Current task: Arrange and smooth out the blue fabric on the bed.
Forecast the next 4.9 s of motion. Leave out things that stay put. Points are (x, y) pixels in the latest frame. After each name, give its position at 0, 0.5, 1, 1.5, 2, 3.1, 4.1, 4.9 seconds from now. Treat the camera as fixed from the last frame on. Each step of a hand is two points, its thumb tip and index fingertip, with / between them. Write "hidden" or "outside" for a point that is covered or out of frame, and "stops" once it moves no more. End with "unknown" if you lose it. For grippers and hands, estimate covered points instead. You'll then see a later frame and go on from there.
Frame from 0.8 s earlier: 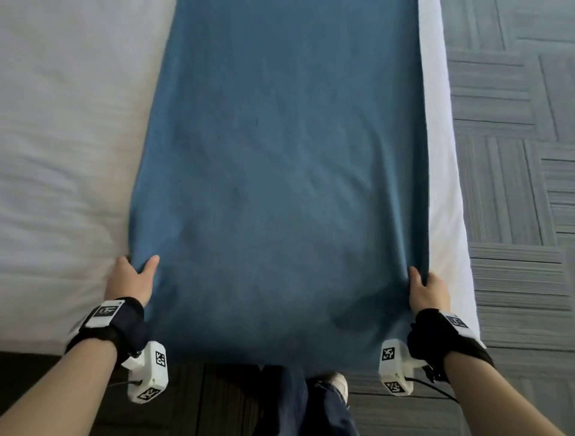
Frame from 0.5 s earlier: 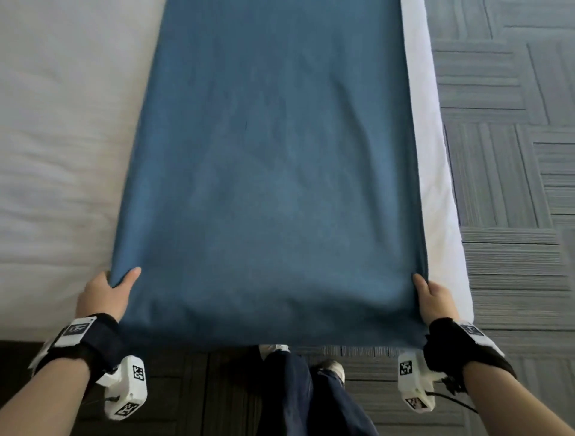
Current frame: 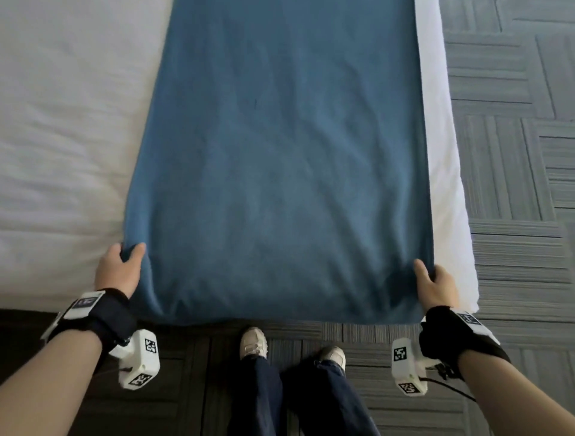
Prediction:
blue fabric runner: (287, 144) (275, 148) (271, 148) (270, 150) (268, 152) (273, 87) (274, 55) (271, 91)
left hand: (141, 246)/(131, 254) (109, 248)/(112, 262) (119, 217)/(118, 227) (108, 245)/(108, 260) (102, 245)/(102, 255) (137, 113)/(136, 129) (244, 90)/(238, 65) (224, 221)/(236, 206)
right hand: (415, 260)/(417, 279) (419, 281)/(413, 294) (416, 249)/(413, 263) (408, 264)/(407, 279) (417, 265)/(414, 279) (408, 129)/(406, 140) (300, 102)/(307, 75) (305, 270)/(299, 230)

